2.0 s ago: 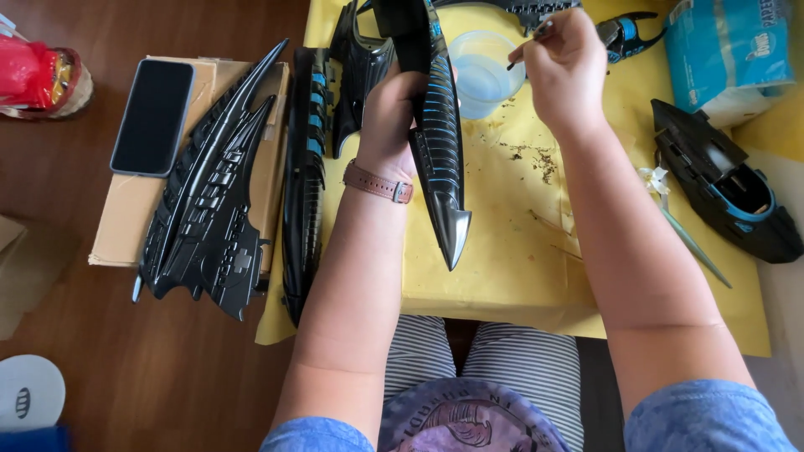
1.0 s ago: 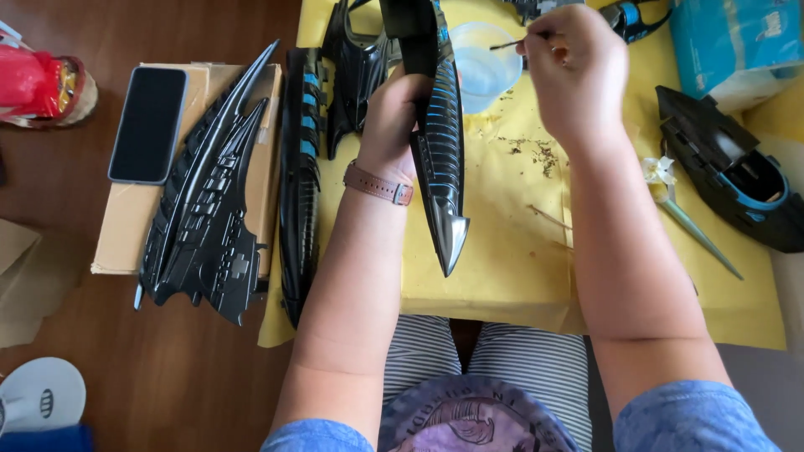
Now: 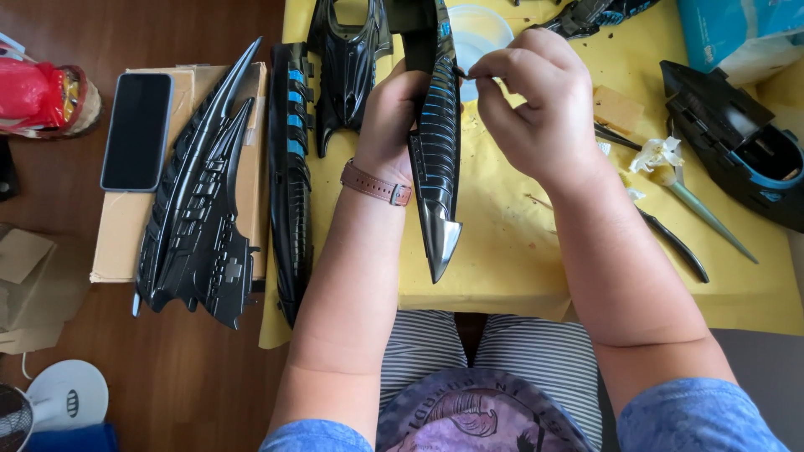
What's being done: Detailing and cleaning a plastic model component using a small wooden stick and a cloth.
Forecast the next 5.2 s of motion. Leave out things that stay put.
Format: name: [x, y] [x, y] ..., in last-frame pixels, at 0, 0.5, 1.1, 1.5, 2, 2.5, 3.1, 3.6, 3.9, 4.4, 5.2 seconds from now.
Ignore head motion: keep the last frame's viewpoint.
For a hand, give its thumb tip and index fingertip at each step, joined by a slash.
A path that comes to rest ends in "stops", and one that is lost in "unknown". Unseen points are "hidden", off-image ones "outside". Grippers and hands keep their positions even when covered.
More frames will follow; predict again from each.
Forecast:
long black ribbed model part with blue stripes and silver pointed tip: [436, 128] [445, 133] [433, 124] [411, 108] [431, 116] [438, 118] [444, 115] [437, 113] [437, 109] [448, 115] [442, 111]
small dark cotton swab: [464, 74] [471, 79] [500, 50] [479, 59] [471, 52] [456, 41] [462, 50] [486, 33] [485, 62] [474, 67] [497, 48]
left hand: [448, 82]/[444, 80] [446, 86]/[447, 79] [433, 69]/[440, 60] [418, 60]/[432, 40] [437, 72]/[446, 57] [448, 80]/[451, 61] [449, 75]/[451, 61] [442, 70]/[440, 57] [438, 69]/[434, 56] [453, 73]/[447, 62] [445, 62]/[447, 53]
right hand: [489, 69]/[474, 73] [490, 69]/[483, 79] [524, 49]/[512, 52] [503, 47]/[485, 46] unknown

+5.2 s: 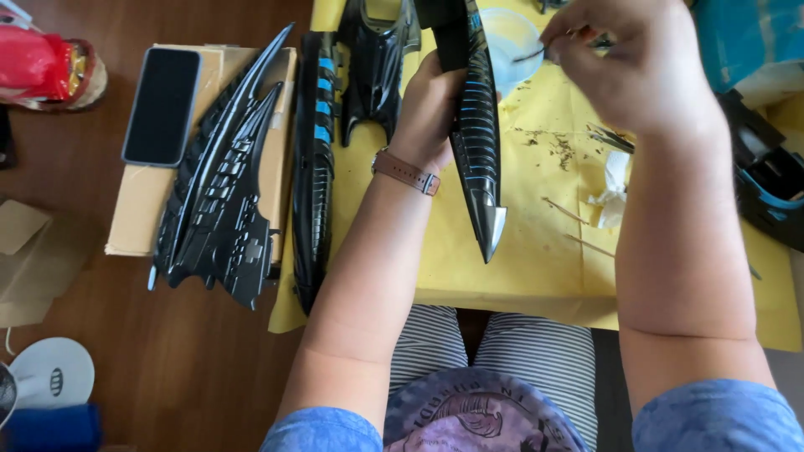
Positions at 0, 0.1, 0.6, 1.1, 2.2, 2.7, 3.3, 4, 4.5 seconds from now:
small dark cotton swab: [536, 53] [537, 40] [522, 44] [520, 87] [520, 108] [539, 72] [518, 37] [496, 122] [517, 128]
right hand: [557, 44]/[541, 45] [563, 34]/[540, 33] [548, 38]/[528, 37] [534, 74]/[525, 77] [528, 92]/[517, 99] [554, 57]/[539, 68] [546, 32]/[540, 33] [507, 109]/[509, 113] [516, 120]/[519, 121]

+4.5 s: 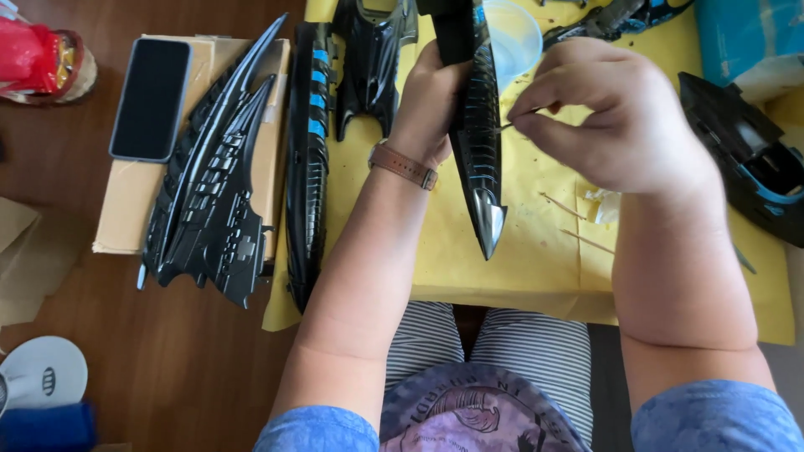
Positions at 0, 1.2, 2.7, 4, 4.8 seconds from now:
small dark cotton swab: [513, 123] [529, 90] [501, 58] [516, 135] [534, 103]
right hand: [512, 114]/[515, 116] [535, 73]/[546, 78] [524, 36]/[509, 45] [516, 121]/[520, 132] [542, 81]/[552, 99]

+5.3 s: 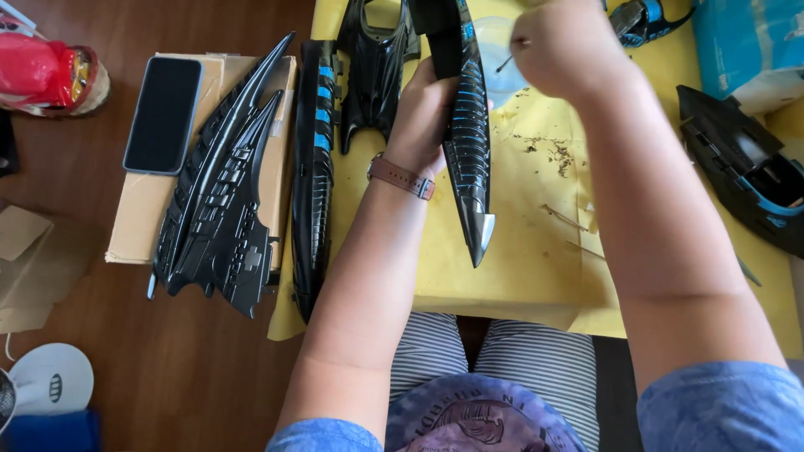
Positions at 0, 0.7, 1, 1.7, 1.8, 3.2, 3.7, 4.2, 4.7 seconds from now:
long black ribbed model part with blue stripes and silver pointed tip: [467, 118] [478, 124] [478, 123] [480, 123] [479, 122] [480, 133] [486, 134] stops
small dark cotton swab: [507, 60] [520, 187] [514, 188] [511, 176] [506, 177] [531, 139] [530, 143] [527, 157] [507, 184]
left hand: [471, 76]/[471, 64] [481, 89]/[480, 75] [481, 85]/[481, 74] [485, 88]/[483, 74] [485, 87]/[484, 73] [498, 104]/[505, 88] [504, 102]/[509, 88] [502, 100]/[502, 87] [504, 100]/[502, 87]
right hand: [541, 53]/[543, 63] [528, 171]/[523, 176] [524, 175]/[517, 179] [521, 162]/[518, 168] [520, 163]/[516, 168] [552, 123]/[551, 134] [543, 133]/[542, 147] [538, 140]/[533, 149] [526, 169]/[522, 177]

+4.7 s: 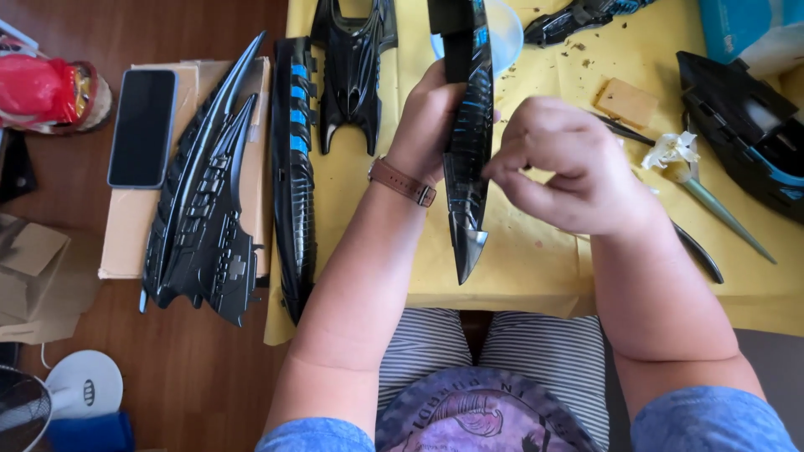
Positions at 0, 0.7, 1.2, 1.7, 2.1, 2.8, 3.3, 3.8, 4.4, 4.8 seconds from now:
long black ribbed model part with blue stripes and silver pointed tip: [469, 123] [436, 107] [438, 112] [455, 120] [457, 132] [472, 148] [483, 175] [490, 175] [498, 181] [497, 181]
small dark cotton swab: [485, 180] [537, 113] [537, 113] [537, 113] [537, 113] [537, 113] [537, 113] [537, 113] hidden hidden
thin wooden stick: [586, 240] [586, 240] [586, 240] [586, 240] [584, 238] [624, 165] [564, 148] [563, 159] [559, 150] [563, 151]
left hand: [483, 89]/[480, 74] [438, 63]/[447, 59] [442, 58]/[456, 63] [460, 72]/[479, 62] [452, 84]/[476, 79] [481, 106]/[494, 97] [499, 119]/[514, 112] [508, 120]/[520, 115] [518, 126]/[515, 116] [515, 121]/[520, 114]
right hand: [499, 164]/[497, 172] [577, 54]/[575, 46] outside/[774, 252] [707, 244]/[712, 242] [608, 240]/[613, 242] [622, 175]/[642, 145] [570, 146]/[569, 138] [564, 150]/[566, 154] [561, 138]/[554, 143] [565, 145]/[561, 150]

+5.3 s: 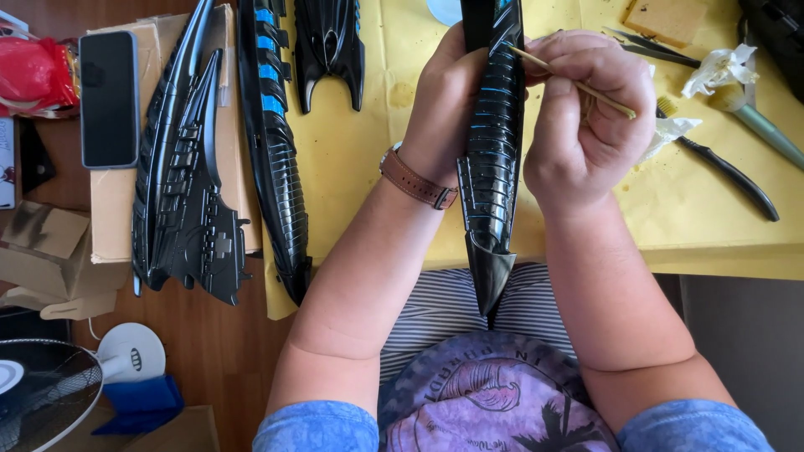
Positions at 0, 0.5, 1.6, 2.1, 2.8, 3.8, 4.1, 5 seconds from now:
thin wooden stick: [572, 80] [556, 86] [568, 93] [570, 94] [573, 87] [572, 98] [573, 95] [563, 95]
left hand: [513, 52]/[514, 38] [503, 58]/[504, 46] [501, 60]/[506, 48] [503, 62]/[509, 48] [505, 61]/[508, 50] [506, 65]/[504, 60] [507, 65]/[506, 59] [506, 63]/[507, 54]
right hand: [566, 70]/[560, 77] [554, 76]/[540, 78] [561, 76]/[567, 90] [561, 74]/[568, 92] [561, 72]/[575, 84] [563, 80]/[568, 100] [562, 79]/[571, 93] [554, 81]/[561, 98]

